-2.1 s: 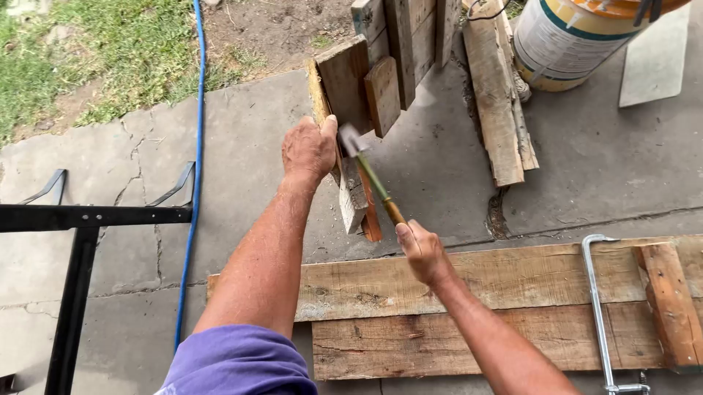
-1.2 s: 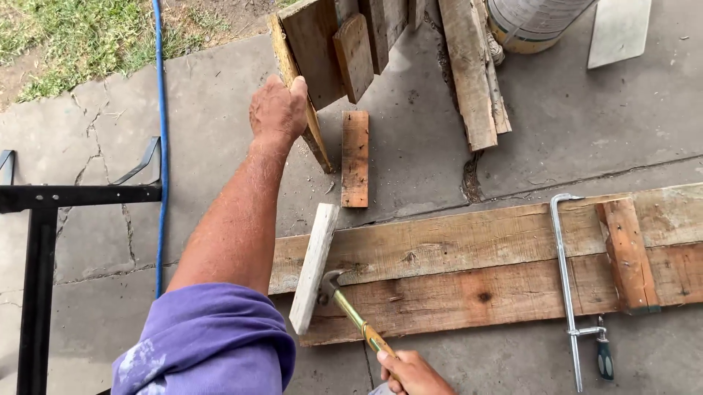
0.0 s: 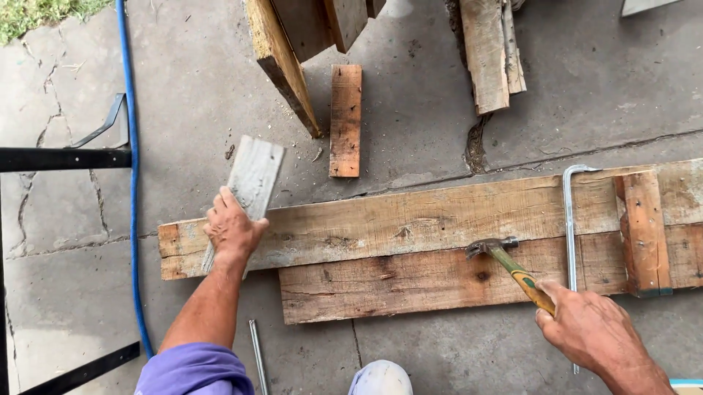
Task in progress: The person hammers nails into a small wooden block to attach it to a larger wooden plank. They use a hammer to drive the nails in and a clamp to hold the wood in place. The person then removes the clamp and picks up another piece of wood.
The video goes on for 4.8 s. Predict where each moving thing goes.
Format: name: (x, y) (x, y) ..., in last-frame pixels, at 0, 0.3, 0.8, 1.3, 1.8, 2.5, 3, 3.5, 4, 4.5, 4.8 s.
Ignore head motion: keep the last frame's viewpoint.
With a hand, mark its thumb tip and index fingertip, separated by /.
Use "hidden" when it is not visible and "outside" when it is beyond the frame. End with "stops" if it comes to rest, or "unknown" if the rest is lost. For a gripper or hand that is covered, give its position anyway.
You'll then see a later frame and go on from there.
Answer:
claw hammer with green and yellow handle: (518, 274) (518, 270) (518, 269) (510, 296) (513, 284) (497, 240) (481, 217) (486, 211) (485, 212) (464, 223) (493, 240)
white weathered wood block: (248, 195) (241, 179) stops
reddish wood block with nails: (345, 121) (345, 121) (361, 119) (394, 225) (390, 238) (432, 244) (433, 244) (432, 241) (433, 236) (433, 240) (425, 205)
left hand: (265, 222)/(221, 188) (308, 171)/(285, 165) (364, 174)/(336, 166) (401, 285)/(366, 255) (380, 250)/(380, 261) (424, 250)/(424, 272) (424, 251)/(422, 272) (423, 249)/(421, 272) (423, 248)/(417, 274) (421, 250)/(411, 275) (418, 216)/(415, 241)
right hand: (541, 316)/(541, 289) (539, 309)/(544, 287) (540, 312)/(546, 293) (519, 360)/(529, 327) (508, 324)/(505, 314) (504, 274)/(490, 284) (491, 247)/(481, 262) (492, 244)/(482, 257) (486, 247)/(478, 256) (479, 246)/(477, 269) (503, 269)/(488, 284)

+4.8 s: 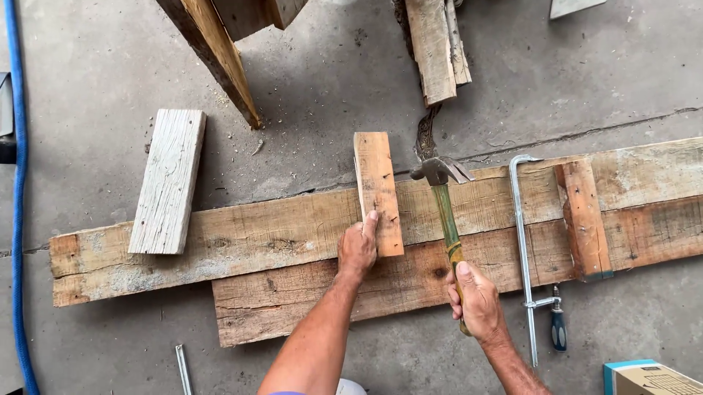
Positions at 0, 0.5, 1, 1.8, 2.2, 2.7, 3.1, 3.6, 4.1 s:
claw hammer with green and yellow handle: (451, 236) (441, 219) (425, 223) (426, 219) (428, 216) (457, 219) (440, 220) (422, 229) (489, 297)
reddish wood block with nails: (378, 194) (379, 191) (377, 193) (378, 194) (378, 194) (381, 195) (382, 194) (383, 197) (427, 259)
left hand: (373, 215)/(370, 243) (375, 213)/(368, 242) (375, 212)/(372, 242) (377, 216)/(373, 242) (378, 218)/(372, 245) (378, 219)/(373, 247) (379, 217)/(374, 247) (381, 220)/(377, 247) (404, 277)/(387, 299)
right hand: (463, 265)/(448, 283) (446, 255)/(431, 272) (436, 246)/(422, 269) (439, 243)/(423, 266) (442, 242)/(426, 267) (461, 251)/(436, 269) (445, 255)/(431, 272) (435, 255)/(429, 278) (499, 331)/(476, 344)

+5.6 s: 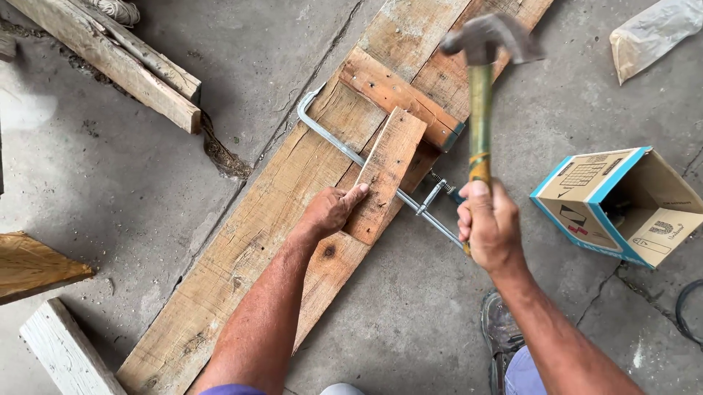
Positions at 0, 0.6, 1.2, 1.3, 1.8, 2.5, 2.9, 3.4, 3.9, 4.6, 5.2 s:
claw hammer with green and yellow handle: (480, 132) (445, 147) (434, 229) (451, 217) (488, 200) (456, 199) (457, 207) (462, 207) (460, 203) (465, 205) (468, 156)
reddish wood block with nails: (386, 176) (388, 193) (406, 281) (407, 268) (408, 179) (400, 165) (397, 170) (398, 175) (398, 177) (402, 182) (398, 173)
left hand: (367, 186)/(345, 216) (363, 209)/(352, 222) (304, 184)/(332, 213) (336, 233)/(359, 255) (394, 195)/(392, 199) (386, 186)/(373, 205) (383, 191)/(375, 205) (384, 193)/(376, 214) (380, 195)/(370, 217) (394, 197)/(378, 216) (382, 182)/(364, 209)
right hand: (480, 182)/(460, 195) (443, 200)/(456, 204) (422, 278)/(430, 267) (423, 261)/(436, 254) (458, 229)/(461, 232) (469, 236)/(463, 252) (464, 243)/(467, 261) (475, 237)/(471, 260) (469, 244)/(458, 258) (480, 237)/(473, 255) (482, 209)/(466, 215)

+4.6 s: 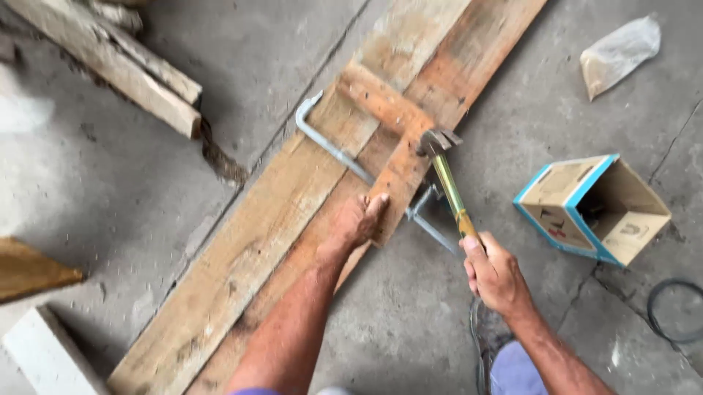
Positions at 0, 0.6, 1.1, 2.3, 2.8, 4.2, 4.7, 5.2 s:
claw hammer with green and yellow handle: (456, 206) (459, 159) (467, 171) (449, 199) (469, 180) (435, 179) (444, 165) (441, 173)
left hand: (390, 198)/(374, 218) (378, 185)/(361, 211) (380, 185)/(363, 212) (374, 195)/(360, 217) (372, 201)/(355, 227) (369, 194)/(351, 223) stops
right hand: (471, 235)/(464, 253) (473, 207)/(458, 214) (471, 214)/(459, 226) (458, 224)/(452, 241) (477, 212)/(459, 229) (440, 202)/(432, 224) (453, 192)/(442, 214) (440, 206)/(436, 224)

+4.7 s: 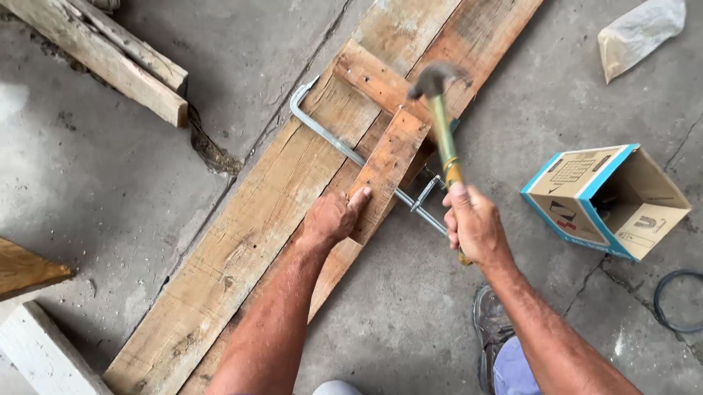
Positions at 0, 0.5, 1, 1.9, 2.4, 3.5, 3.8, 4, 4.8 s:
claw hammer with green and yellow handle: (448, 154) (445, 161) (466, 174) (452, 170) (479, 160) (402, 270) (389, 285) (383, 299) (299, 299)
reddish wood block with nails: (388, 172) (387, 170) (385, 171) (383, 171) (385, 167) (249, 287) (246, 297) (252, 293) (254, 305)
left hand: (367, 188)/(351, 218) (366, 187)/(349, 215) (365, 185)/(344, 212) (365, 185)/(346, 213) (366, 184)/(347, 209) (231, 326)/(204, 311) (203, 340)/(173, 335) (216, 334)/(189, 328) (296, 330)/(237, 329)
right hand: (458, 183)/(446, 206) (443, 197)/(439, 216) (464, 209)/(452, 228) (465, 192)/(452, 214) (482, 196)/(460, 215) (414, 291)/(420, 310) (402, 309)/(416, 325) (396, 325)/(415, 339) (314, 326)/(333, 334)

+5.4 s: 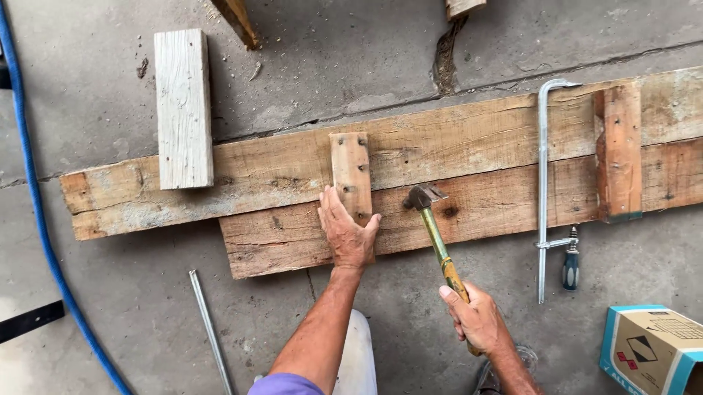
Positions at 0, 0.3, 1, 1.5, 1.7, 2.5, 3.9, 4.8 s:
claw hammer with green and yellow handle: (445, 261) (447, 271) (446, 268) (449, 270) (449, 270) (450, 267) (421, 144) (396, 191)
left hand: (378, 217)/(330, 190) (378, 217)/(331, 193) (389, 216)/(328, 193) (380, 210)/(329, 180) (379, 210)/(334, 177) (378, 207)/(331, 178) stops
right hand: (444, 290)/(456, 307) (441, 294)/(457, 312) (440, 296)/(453, 312) (441, 297)/(453, 312) (441, 298)/(453, 313) (442, 297)/(440, 291) (432, 183)/(419, 200) (407, 207)/(417, 233)

